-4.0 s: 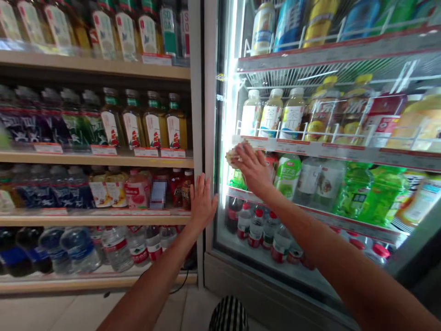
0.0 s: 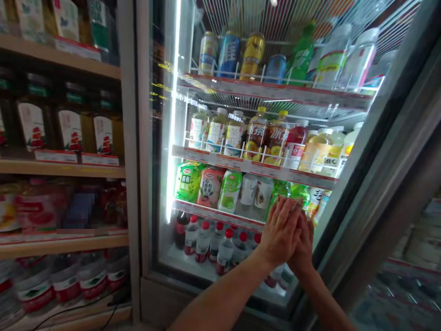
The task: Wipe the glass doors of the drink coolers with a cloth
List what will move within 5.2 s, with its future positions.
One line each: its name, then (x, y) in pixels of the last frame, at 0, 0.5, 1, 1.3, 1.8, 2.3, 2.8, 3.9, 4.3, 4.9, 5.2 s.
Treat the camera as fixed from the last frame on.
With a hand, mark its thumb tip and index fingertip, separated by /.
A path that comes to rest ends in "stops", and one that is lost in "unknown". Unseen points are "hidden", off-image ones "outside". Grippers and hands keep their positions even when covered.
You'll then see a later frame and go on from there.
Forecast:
crumpled beige cloth: (292, 208) (244, 183) (202, 173) (236, 194) (195, 184) (172, 174) (170, 156) (206, 151) (173, 134) (195, 125) (198, 130)
left hand: (295, 232)/(299, 210) (251, 195)/(258, 181) (214, 187)/(212, 172) (228, 204)/(235, 192) (198, 197)/(199, 184) (187, 187)/(184, 172) (182, 166)/(180, 152) (208, 163)/(213, 146) (183, 140)/(181, 125) (206, 140)/(206, 120) (211, 142)/(212, 123)
right hand: (292, 234)/(296, 218) (311, 215)/(326, 200) (304, 217)/(320, 202) (297, 216)/(314, 201) (298, 217)/(314, 203) (298, 217)/(314, 204) (298, 218)/(314, 204) (299, 199)/(308, 184) (300, 200)/(309, 184) (299, 169)/(308, 150) (299, 171)/(307, 152)

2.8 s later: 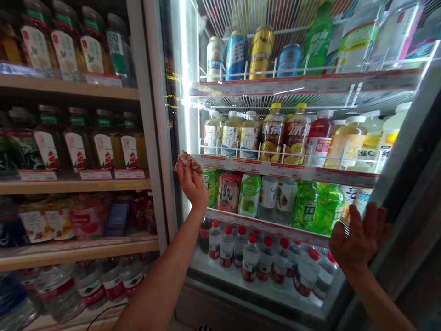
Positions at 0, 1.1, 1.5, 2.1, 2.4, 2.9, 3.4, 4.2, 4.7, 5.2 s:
crumpled beige cloth: (189, 166) (224, 159) (190, 145) (212, 134) (214, 139) (196, 146) (203, 148) (201, 144) (199, 121) (202, 103)
left hand: (201, 175)/(199, 161) (226, 170)/(230, 153) (201, 150)/(197, 135) (224, 147)/(222, 128) (228, 149)/(228, 130) (218, 156)/(213, 136) (220, 161)/(216, 142) (217, 155)/(216, 138) (216, 132)/(214, 111) (214, 111)/(210, 91)
right hand: (332, 223)/(354, 208) (333, 203)/(343, 185) (334, 203)/(344, 185) (331, 169)/(341, 146) (331, 171)/(340, 149) (332, 173)/(341, 150) (332, 173)/(339, 151) (335, 173)/(339, 153) (348, 153)/(358, 127) (344, 136)/(356, 106)

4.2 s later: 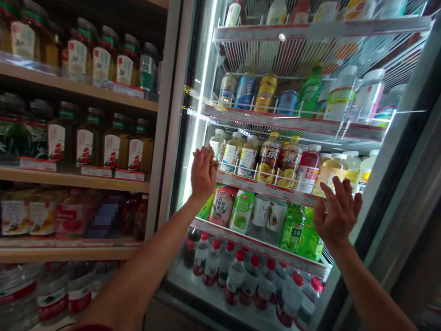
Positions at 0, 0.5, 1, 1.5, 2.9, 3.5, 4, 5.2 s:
crumpled beige cloth: (207, 159) (209, 140) (214, 126) (238, 123) (240, 135) (256, 156) (235, 150) (234, 158)
left hand: (220, 171)/(221, 156) (222, 151)/(223, 134) (223, 134)/(223, 118) (241, 129)/(245, 111) (246, 145)/(252, 128) (253, 165)/(263, 151) (238, 161)/(243, 147) (238, 170)/(243, 153)
right hand: (319, 201)/(323, 184) (329, 186)/(337, 166) (327, 171)/(336, 150) (328, 170)/(335, 151) stops

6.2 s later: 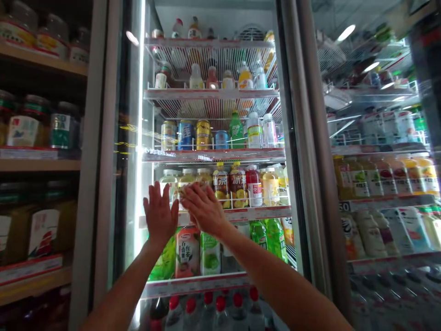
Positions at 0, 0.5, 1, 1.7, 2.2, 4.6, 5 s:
crumpled beige cloth: (193, 195) (217, 194) (226, 199) (281, 190) (279, 192) (259, 193) (256, 196)
left hand: (178, 200)/(166, 184) (180, 206)/(172, 188) (183, 208)/(174, 190) unknown
right hand: (192, 211)/(183, 198) (213, 210)/(207, 197) (226, 211)/(220, 197) (268, 197)/(272, 182) (267, 200)/(271, 184) (245, 209)/(244, 194) (243, 209)/(240, 193)

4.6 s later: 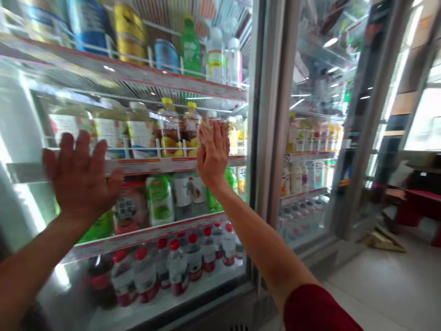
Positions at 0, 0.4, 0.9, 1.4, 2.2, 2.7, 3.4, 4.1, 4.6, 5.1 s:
crumpled beige cloth: (214, 132) (209, 132) (228, 151) (222, 156) (243, 159) (243, 160) (219, 186) (233, 189) (217, 200) (213, 215)
left hand: (122, 169)/(104, 140) (118, 169)/(104, 140) (117, 170)/(102, 141) (118, 170)/(103, 140) (130, 195)/(121, 170) (142, 204)/(131, 182) (142, 218)/(130, 196) (148, 239)/(137, 217) (150, 246)/(138, 223) (155, 253)/(146, 230)
right hand: (195, 151)/(194, 133) (192, 149)/(188, 128) (216, 164)/(217, 147) (211, 171)/(211, 154) (226, 170)/(229, 154) (225, 173)/(228, 156) (212, 200)/(208, 186) (219, 204)/(219, 189) (210, 216)/(208, 201) (210, 228)/(207, 214)

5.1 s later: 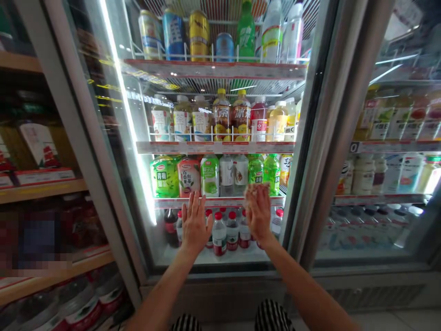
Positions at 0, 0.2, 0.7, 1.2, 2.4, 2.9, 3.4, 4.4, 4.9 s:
crumpled beige cloth: (256, 195) (267, 194) (261, 185) (212, 181) (139, 207) (207, 206) (234, 198) (285, 181) (295, 175)
left hand: (210, 214)/(205, 195) (206, 216)/(202, 197) (196, 221)/(192, 202) (171, 218)/(165, 201) (117, 225)/(104, 207) (172, 215)/(166, 196) (201, 212)/(199, 192) (219, 210)/(218, 190) (218, 200)/(217, 181)
right hand: (252, 206)/(251, 192) (259, 205)/(258, 191) (247, 199)/(244, 186) (208, 201)/(199, 190) (142, 219)/(131, 212) (210, 212)/(197, 205) (234, 207)/(224, 197) (276, 197)/(280, 183) (285, 188)/(290, 173)

